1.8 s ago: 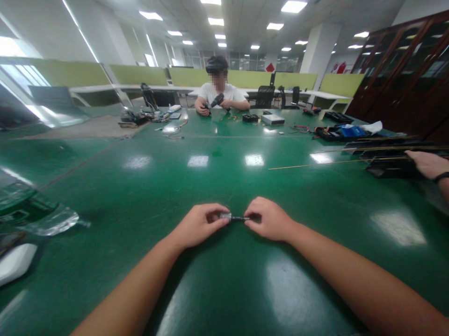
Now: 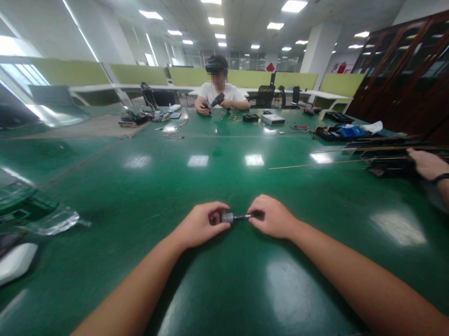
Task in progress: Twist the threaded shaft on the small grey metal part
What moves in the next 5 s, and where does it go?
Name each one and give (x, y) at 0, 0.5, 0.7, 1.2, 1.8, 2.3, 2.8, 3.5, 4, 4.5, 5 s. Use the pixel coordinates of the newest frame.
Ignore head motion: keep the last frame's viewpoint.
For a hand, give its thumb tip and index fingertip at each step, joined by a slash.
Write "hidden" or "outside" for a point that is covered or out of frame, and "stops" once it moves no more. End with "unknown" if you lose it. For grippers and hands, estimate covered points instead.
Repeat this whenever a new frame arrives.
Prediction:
right hand: (251, 218)/(248, 217) (252, 218)/(249, 217) (253, 218)/(250, 216) (254, 217)/(251, 216) (247, 221)/(247, 220) (242, 226)/(241, 223) (245, 224)/(244, 222) stops

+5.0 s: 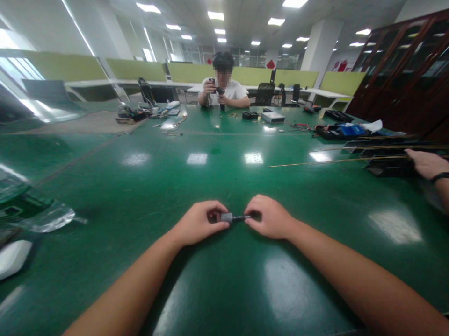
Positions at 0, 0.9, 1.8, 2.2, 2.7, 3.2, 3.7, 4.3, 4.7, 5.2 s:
right hand: (247, 220)/(246, 218) (248, 218)/(247, 216) (248, 220)/(247, 218) (248, 219)/(247, 218) (251, 219)/(249, 217) (253, 219)/(252, 216) (258, 217)/(256, 216) (242, 221)/(242, 220) (242, 222)/(241, 220) (246, 222)/(245, 220)

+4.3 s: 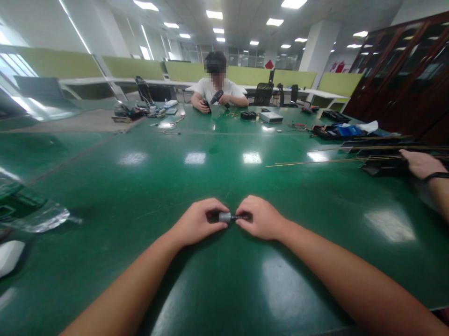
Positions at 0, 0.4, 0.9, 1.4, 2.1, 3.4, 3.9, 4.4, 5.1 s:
right hand: (239, 221)/(239, 219) (239, 221)/(238, 220) (243, 221)/(242, 219) (244, 221)/(242, 219) (244, 221)/(243, 219) (247, 220)/(245, 218) stops

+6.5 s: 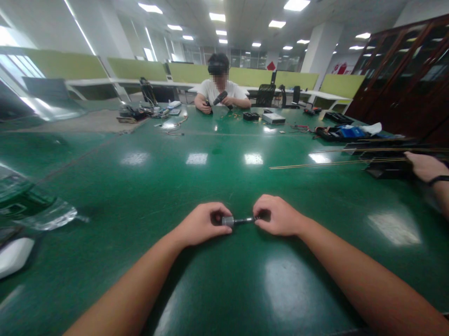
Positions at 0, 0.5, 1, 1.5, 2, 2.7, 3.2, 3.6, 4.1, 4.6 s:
right hand: (259, 222)/(256, 220) (243, 224)/(242, 222) (244, 226)/(241, 221) (243, 225)/(240, 220) (243, 225)/(241, 221) (243, 224)/(242, 221) (243, 226)/(242, 222) (244, 224)/(243, 222) stops

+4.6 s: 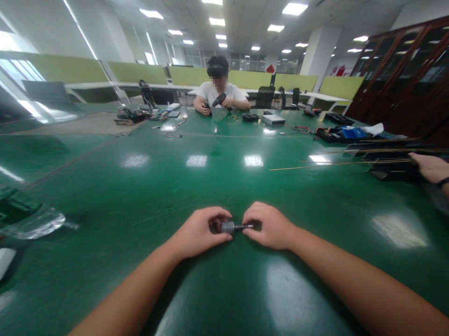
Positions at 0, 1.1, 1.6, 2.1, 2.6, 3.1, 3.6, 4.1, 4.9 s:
left hand: (230, 237)/(232, 222) (228, 234)/(219, 231) (229, 235)/(223, 229) (229, 235)/(227, 227) (229, 236)/(229, 227) (229, 236)/(227, 227) (230, 236)/(227, 227) (230, 236)/(227, 227) (230, 234)/(232, 227)
right hand: (247, 231)/(245, 230) (247, 232)/(245, 230) (247, 231)/(246, 230) (249, 231)/(247, 230) (251, 231)/(249, 229) (252, 231)/(251, 229) (255, 230)/(252, 228) stops

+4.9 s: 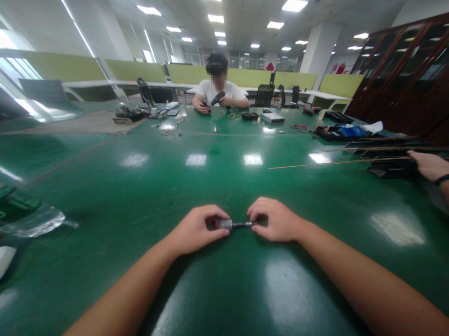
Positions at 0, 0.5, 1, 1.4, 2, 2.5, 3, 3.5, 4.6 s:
right hand: (256, 228)/(253, 226) (256, 228)/(254, 226) (261, 225)/(259, 222) (243, 232)/(241, 229) (242, 232)/(242, 229) (242, 232)/(242, 229) (244, 232)/(242, 228) stops

